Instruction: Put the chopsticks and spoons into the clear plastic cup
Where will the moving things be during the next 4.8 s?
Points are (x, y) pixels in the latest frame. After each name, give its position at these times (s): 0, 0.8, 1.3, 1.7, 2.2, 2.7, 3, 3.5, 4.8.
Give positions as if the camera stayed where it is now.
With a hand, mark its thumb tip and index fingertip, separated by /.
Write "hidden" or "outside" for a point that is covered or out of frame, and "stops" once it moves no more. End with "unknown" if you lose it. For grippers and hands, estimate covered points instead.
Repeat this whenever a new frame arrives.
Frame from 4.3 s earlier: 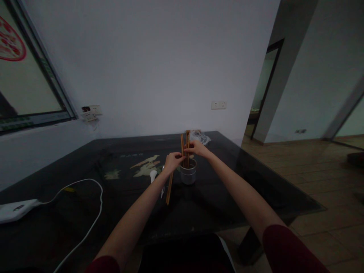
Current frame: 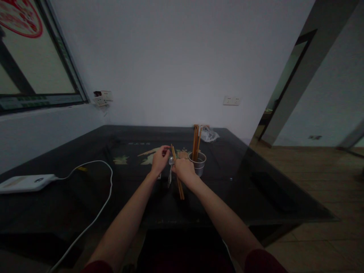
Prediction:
wooden chopsticks bunch: (177, 173) (215, 160) (217, 164) (217, 163) (216, 162) (216, 162) (225, 150) (207, 135) (199, 146)
left hand: (170, 151)/(171, 149) (191, 168)/(187, 153) (200, 170)/(193, 153) stops
right hand: (174, 167)/(177, 164) (213, 165)/(215, 170) (214, 170)/(216, 174) (214, 170)/(216, 173) (213, 170)/(214, 170) (214, 168)/(214, 166) (220, 153)/(222, 153) (204, 137)/(206, 134) (197, 149)/(200, 148)

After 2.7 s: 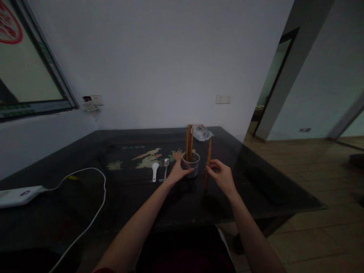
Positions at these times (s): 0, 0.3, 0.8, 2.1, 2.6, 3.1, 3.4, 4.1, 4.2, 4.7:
wooden chopsticks bunch: (209, 161) (215, 148) (199, 135) (192, 146) stops
left hand: (194, 171)/(188, 155) (194, 170)/(188, 155) (194, 170)/(188, 155) (193, 170)/(187, 156) (193, 170)/(187, 156) (192, 171)/(186, 155) (193, 172)/(186, 155) (167, 164)/(166, 161) (166, 164)/(163, 167) (167, 168)/(164, 169)
right hand: (206, 167)/(207, 165) (211, 152)/(213, 152) (195, 137)/(197, 134) (190, 149)/(193, 148) (190, 151)/(192, 148) (206, 152)/(205, 153) (201, 166)/(200, 161) (201, 170)/(197, 163) (200, 171)/(196, 163) (197, 175)/(196, 163)

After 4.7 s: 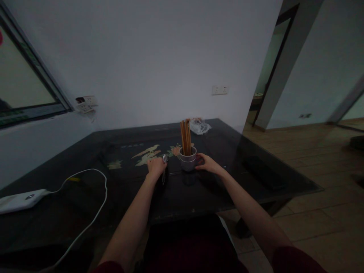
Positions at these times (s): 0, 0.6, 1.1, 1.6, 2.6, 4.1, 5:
metal spoon: (164, 167) (163, 159) (166, 151) (178, 134) (184, 148) (191, 149) (192, 149)
left hand: (166, 163)/(163, 165) (166, 156)/(165, 159) (168, 150)/(166, 149) (178, 135)/(175, 134) (184, 147)/(181, 148) (192, 147)/(191, 149) (171, 152)/(172, 154)

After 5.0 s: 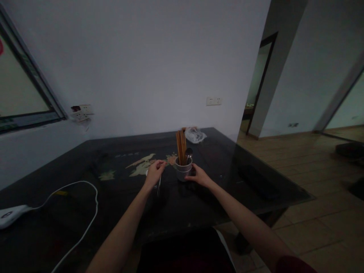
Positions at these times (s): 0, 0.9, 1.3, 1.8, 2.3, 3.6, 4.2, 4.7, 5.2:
metal spoon: (160, 180) (160, 180) (160, 180) (157, 180) (158, 178) (180, 135) (177, 153) stops
left hand: (167, 162)/(167, 164) (157, 164)/(158, 167) (154, 162)/(156, 165) (154, 162)/(156, 164) (152, 161)/(154, 164) (184, 180)/(178, 163) (187, 179)/(181, 167) (187, 179)/(181, 168) unknown
right hand: (185, 179)/(187, 166) (173, 192)/(172, 194) (160, 180)/(162, 178) (160, 170)/(159, 172) (158, 171)/(158, 171) (181, 134)/(182, 135) (177, 153)/(177, 154) stops

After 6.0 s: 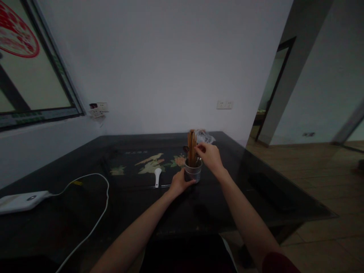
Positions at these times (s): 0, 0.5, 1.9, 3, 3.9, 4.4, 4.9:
white soup spoon: (158, 176) (158, 176) (159, 176) (155, 176) (163, 162) (177, 158) (195, 155)
left hand: (195, 181)/(189, 170) (195, 183)/(188, 167) (161, 176)/(156, 176) (157, 176)/(153, 174) (161, 163)/(162, 163) (176, 157)/(175, 158) (192, 154)/(192, 155)
right hand: (196, 148)/(196, 150) (212, 158)/(210, 159) (203, 169)/(202, 169) (202, 182)/(197, 169) (196, 181)/(197, 170) stops

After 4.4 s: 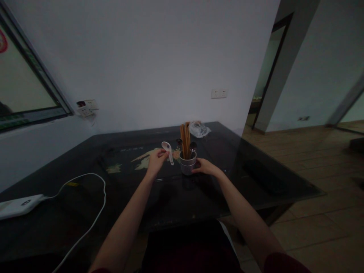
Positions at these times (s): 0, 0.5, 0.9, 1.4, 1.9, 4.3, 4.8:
white soup spoon: (169, 152) (186, 148) (189, 151) (190, 152) (189, 153) stops
left hand: (170, 151)/(169, 151) (186, 146)/(186, 147) (186, 152)/(185, 152) (186, 150)/(185, 152) (186, 150)/(182, 152) (182, 167)/(182, 160) (184, 165)/(185, 158)

